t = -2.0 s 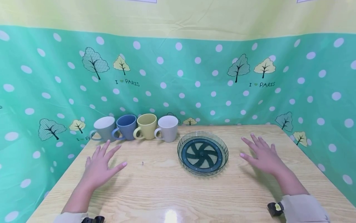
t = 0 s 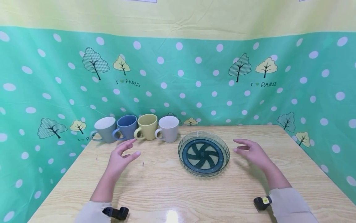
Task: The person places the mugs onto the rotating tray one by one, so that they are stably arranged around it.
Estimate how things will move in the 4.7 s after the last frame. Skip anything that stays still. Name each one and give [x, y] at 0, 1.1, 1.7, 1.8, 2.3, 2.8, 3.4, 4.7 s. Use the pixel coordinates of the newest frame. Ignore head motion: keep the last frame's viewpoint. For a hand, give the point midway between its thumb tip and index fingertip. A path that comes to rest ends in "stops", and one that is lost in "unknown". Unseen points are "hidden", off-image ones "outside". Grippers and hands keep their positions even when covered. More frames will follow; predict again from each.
left hand: [134, 147] [147, 141] [147, 139] [147, 138] [150, 138] [153, 137] [155, 134] [157, 136]
right hand: [234, 145] [228, 148] stops

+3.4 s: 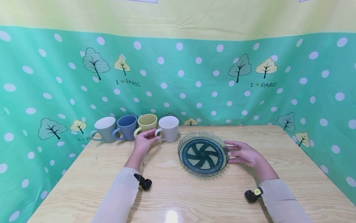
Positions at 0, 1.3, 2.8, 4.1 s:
white mug: [168, 129] [168, 131] [171, 133] [179, 127]
left hand: [155, 134] [157, 136] [156, 137] [163, 131]

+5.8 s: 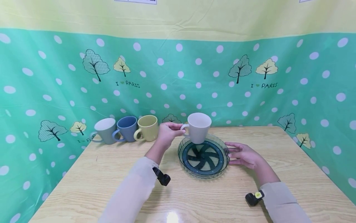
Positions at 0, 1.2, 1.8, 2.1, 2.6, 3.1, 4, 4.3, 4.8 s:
white mug: [199, 128] [205, 130] [205, 132] [205, 134] stops
left hand: [182, 129] [189, 130] [190, 131] [190, 132] [189, 132] [188, 133] [183, 132] [182, 131] [180, 134]

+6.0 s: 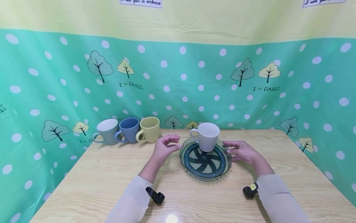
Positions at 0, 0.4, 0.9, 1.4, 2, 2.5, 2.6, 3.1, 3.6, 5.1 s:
left hand: [178, 143] [172, 143] [162, 140] [151, 141] [141, 141] [135, 141] [134, 142] [133, 139] [135, 138] [137, 138]

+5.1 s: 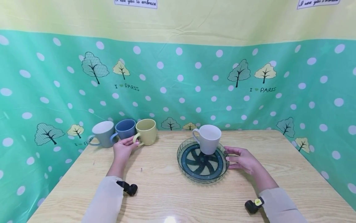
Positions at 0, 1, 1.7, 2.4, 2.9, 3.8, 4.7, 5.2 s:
yellow mug: [146, 132] [149, 133] [150, 133] [151, 133] [154, 131] [159, 130] [166, 130] [170, 130]
left hand: [133, 140] [135, 141] [135, 141] [136, 141] [139, 139] [143, 138] [149, 137] [153, 137]

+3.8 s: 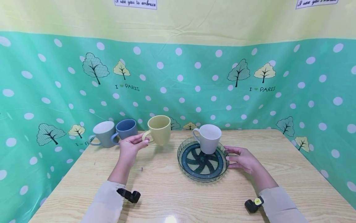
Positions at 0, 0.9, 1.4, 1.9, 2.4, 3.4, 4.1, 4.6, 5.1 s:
yellow mug: [160, 130] [166, 129] [171, 130] [174, 130] [178, 131] [186, 136] [189, 139] stops
left hand: [144, 138] [150, 137] [153, 137] [156, 137] [160, 138] [169, 142] [172, 147] [173, 147] [176, 150]

